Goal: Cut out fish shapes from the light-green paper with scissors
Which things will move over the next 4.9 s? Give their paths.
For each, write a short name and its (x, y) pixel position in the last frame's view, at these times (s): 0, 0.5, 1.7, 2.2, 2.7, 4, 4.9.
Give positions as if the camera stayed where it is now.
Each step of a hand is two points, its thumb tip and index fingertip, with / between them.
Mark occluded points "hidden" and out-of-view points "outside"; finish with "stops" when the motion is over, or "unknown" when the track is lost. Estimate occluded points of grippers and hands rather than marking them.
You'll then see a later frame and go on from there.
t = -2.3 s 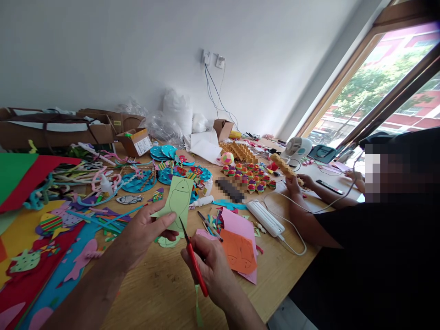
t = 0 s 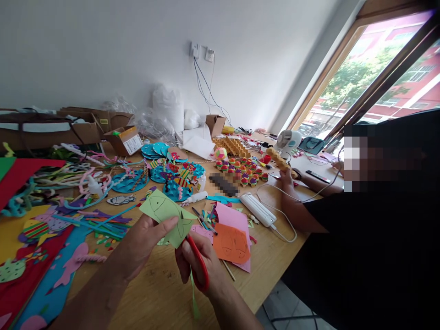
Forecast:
light-green paper with fish outline: (168, 216) (167, 219) (168, 219) (169, 221) (169, 221) (169, 225) (169, 226)
left hand: (179, 215)/(180, 217) (179, 219)/(180, 213) (181, 220)/(181, 219) (181, 221)/(181, 225) (179, 217)/(178, 224) (181, 222)/(173, 230) (179, 219)/(176, 228)
right hand: (182, 240)/(181, 261) (182, 239)/(180, 260) (173, 241)/(183, 261) (175, 243)/(183, 262) (173, 243)/(184, 262) (175, 242)/(176, 264) (173, 248)/(184, 264)

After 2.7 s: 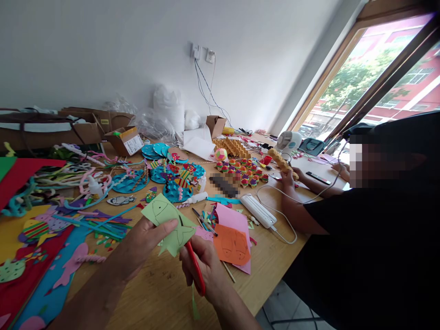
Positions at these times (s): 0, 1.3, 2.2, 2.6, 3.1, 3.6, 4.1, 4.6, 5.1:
light-green paper with fish outline: (169, 222) (169, 226) (170, 227) (170, 231) (170, 232) (170, 235) (169, 236) stops
left hand: (179, 217)/(179, 225) (181, 223)/(173, 231) (180, 220)/(176, 229) (182, 222)/(178, 231) (182, 222)/(179, 232) (182, 226)/(175, 233) (181, 224)/(175, 233) (183, 223)/(177, 234) (182, 221)/(176, 230)
right hand: (173, 243)/(184, 263) (175, 243)/(176, 265) (173, 248)/(184, 265) (172, 246)/(182, 268) (174, 245)/(184, 265) (175, 248)/(187, 268) (175, 251)/(187, 271) (178, 254)/(187, 269) (178, 255)/(188, 270)

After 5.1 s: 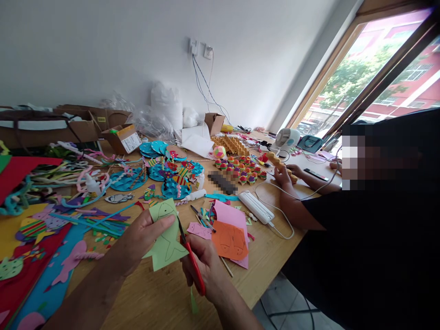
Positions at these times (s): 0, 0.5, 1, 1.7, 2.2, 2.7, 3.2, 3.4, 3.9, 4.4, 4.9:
light-green paper with fish outline: (166, 235) (166, 236) (167, 238) (165, 237) (163, 239) (162, 241) (162, 242) (162, 243) (163, 244) stops
left hand: (180, 218)/(173, 226) (180, 221)/(175, 229) (184, 220)/(174, 230) (182, 219)/(173, 227) (181, 221)/(173, 227) (180, 221)/(174, 230) (183, 226)/(175, 231) (183, 225)/(174, 233) (183, 222)/(174, 231) (183, 223)/(173, 234) (185, 225)/(176, 231)

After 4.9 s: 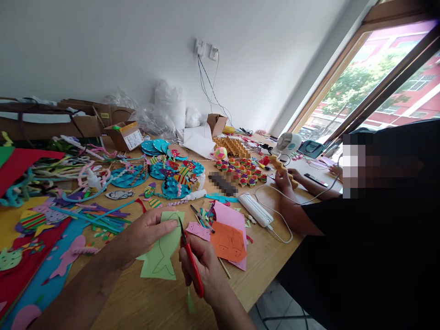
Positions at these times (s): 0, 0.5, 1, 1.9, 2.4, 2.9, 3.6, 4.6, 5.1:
light-green paper with fish outline: (162, 245) (159, 246) (157, 251) (155, 254) (152, 258) (153, 263) (154, 263) (164, 245) (182, 194)
red-handled scissors: (190, 257) (190, 257) (190, 258) (189, 258) (189, 262) (192, 266) (194, 267) (204, 234) (225, 202)
left hand: (186, 224)/(177, 230) (182, 224)/(172, 233) (182, 226)/(176, 233) (180, 227)/(175, 235) (177, 233)/(169, 240) (178, 238)/(174, 242) (182, 240)/(175, 251) (181, 239)/(171, 248) (142, 183)/(144, 184)
right hand: (177, 249)/(185, 264) (173, 248)/(186, 266) (173, 249)/(185, 265) (171, 250)/(186, 267) (170, 255)/(189, 271) (174, 260)/(195, 274) (175, 261)/(193, 274) (184, 236)/(191, 230) (205, 202)/(211, 201)

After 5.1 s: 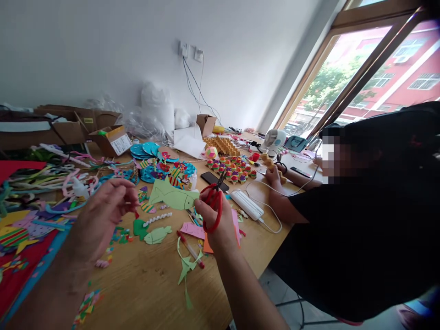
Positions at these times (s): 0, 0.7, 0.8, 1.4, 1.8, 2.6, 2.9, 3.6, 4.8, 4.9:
light-green paper with fish outline: (173, 195) (132, 199) (129, 199) (123, 201) (123, 203) (125, 207) (126, 207) (133, 210) (137, 202) (137, 203)
red-handled scissors: (215, 199) (184, 204) (187, 202) (183, 207) (174, 241) (173, 243) (174, 242) (178, 244) (182, 250) (182, 250)
left hand: (132, 187)/(133, 188) (162, 203)/(156, 214) (158, 203)/(152, 213) (155, 204)/(152, 214) (158, 203)/(156, 218) (158, 206)/(157, 218) (158, 207)/(159, 217) (163, 208)/(164, 218) (163, 211)/(163, 223) (163, 211)/(163, 224)
right hand: (196, 200)/(202, 199) (165, 203)/(173, 202) (164, 204)/(172, 203) (163, 206)/(167, 210) (159, 234)/(169, 246) (154, 233)/(164, 248) (156, 231)/(166, 248) (161, 231)/(171, 251) (163, 241)/(178, 258) (163, 241)/(178, 258)

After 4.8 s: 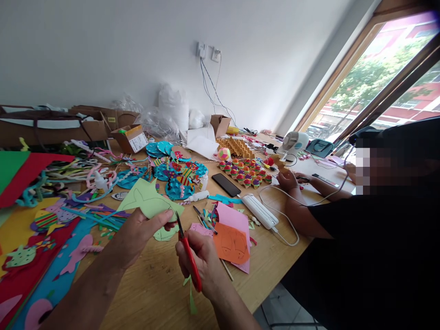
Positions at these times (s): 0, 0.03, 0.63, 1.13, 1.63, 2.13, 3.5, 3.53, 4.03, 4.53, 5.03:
light-green paper with fish outline: (148, 200) (148, 200) (149, 201) (150, 202) (151, 201) (154, 202) (159, 203) stops

